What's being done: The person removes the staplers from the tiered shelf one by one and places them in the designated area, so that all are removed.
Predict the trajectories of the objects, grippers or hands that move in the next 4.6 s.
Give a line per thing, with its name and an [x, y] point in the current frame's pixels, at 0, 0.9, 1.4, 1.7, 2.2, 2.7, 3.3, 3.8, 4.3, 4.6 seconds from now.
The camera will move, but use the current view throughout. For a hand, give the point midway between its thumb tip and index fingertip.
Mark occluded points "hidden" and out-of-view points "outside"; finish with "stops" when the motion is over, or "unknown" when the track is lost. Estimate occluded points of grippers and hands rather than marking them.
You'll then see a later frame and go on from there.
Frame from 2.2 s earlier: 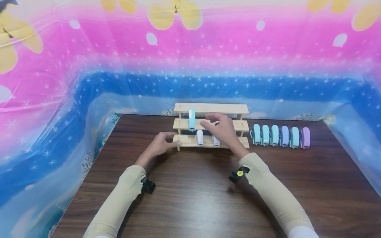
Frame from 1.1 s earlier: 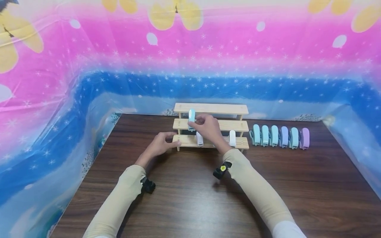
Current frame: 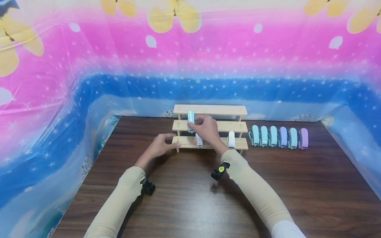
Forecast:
light teal stapler: [191, 120] [194, 120] [202, 118] [207, 117] [215, 116] [227, 116] [240, 117] [252, 118] [264, 119] [272, 120]
right hand: [187, 122] [189, 122] [198, 120] [203, 119] [211, 118] [221, 119] [235, 119] [245, 119] [258, 120] [265, 120]

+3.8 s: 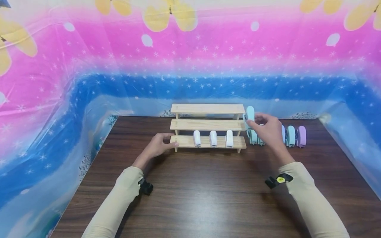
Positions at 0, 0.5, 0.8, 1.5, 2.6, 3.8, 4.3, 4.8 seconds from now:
light teal stapler: [249, 117] [262, 118] [270, 118] [294, 118] [318, 126] [312, 137] stops
right hand: [243, 118] [256, 119] [263, 119] [286, 118] [309, 126] [305, 136] [306, 135] [307, 132]

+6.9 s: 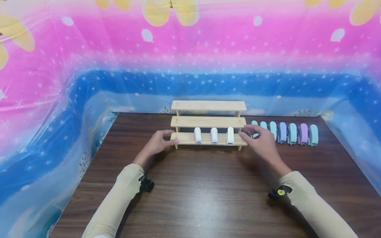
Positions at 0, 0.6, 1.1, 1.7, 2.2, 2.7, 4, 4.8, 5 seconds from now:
white stapler: [230, 136] [230, 136] [230, 135] [229, 135] [229, 136] [229, 135] [251, 135] [265, 141] [267, 143]
right hand: [236, 129] [227, 132] [224, 134] [224, 135] [224, 135] [224, 135] [245, 133] [259, 138] [260, 141]

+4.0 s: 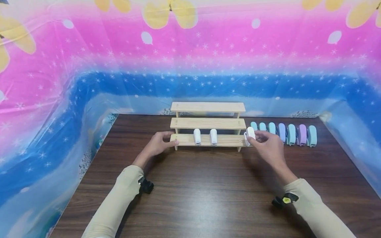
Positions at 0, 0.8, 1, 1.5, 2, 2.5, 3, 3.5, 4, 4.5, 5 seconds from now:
white stapler: [250, 136] [264, 142] [266, 144] [266, 150] [265, 152] stops
right hand: [244, 134] [258, 139] [260, 142] [260, 148] [259, 148] [259, 150] [260, 143] [250, 135] [235, 130] [220, 129] [212, 133]

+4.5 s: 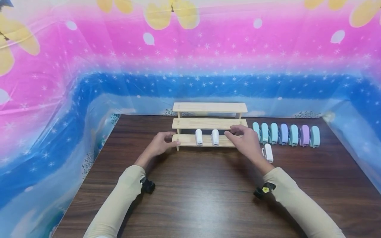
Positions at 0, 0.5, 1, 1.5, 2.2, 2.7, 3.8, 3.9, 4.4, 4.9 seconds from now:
white stapler: [215, 137] [215, 137] [215, 137] [215, 137] [216, 137] [223, 137] [252, 135] [257, 135] [275, 138] [281, 146]
right hand: [222, 129] [213, 133] [210, 135] [210, 135] [212, 135] [218, 134] [247, 131] [251, 131] [268, 134] [274, 141]

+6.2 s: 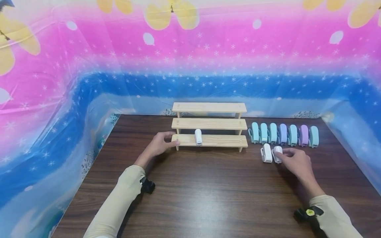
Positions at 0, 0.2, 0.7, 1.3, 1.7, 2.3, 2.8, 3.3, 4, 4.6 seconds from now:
right hand: [270, 150] [271, 149] [270, 138] [245, 130] [224, 127] [204, 130] [196, 133] [194, 133] [194, 135] [199, 133]

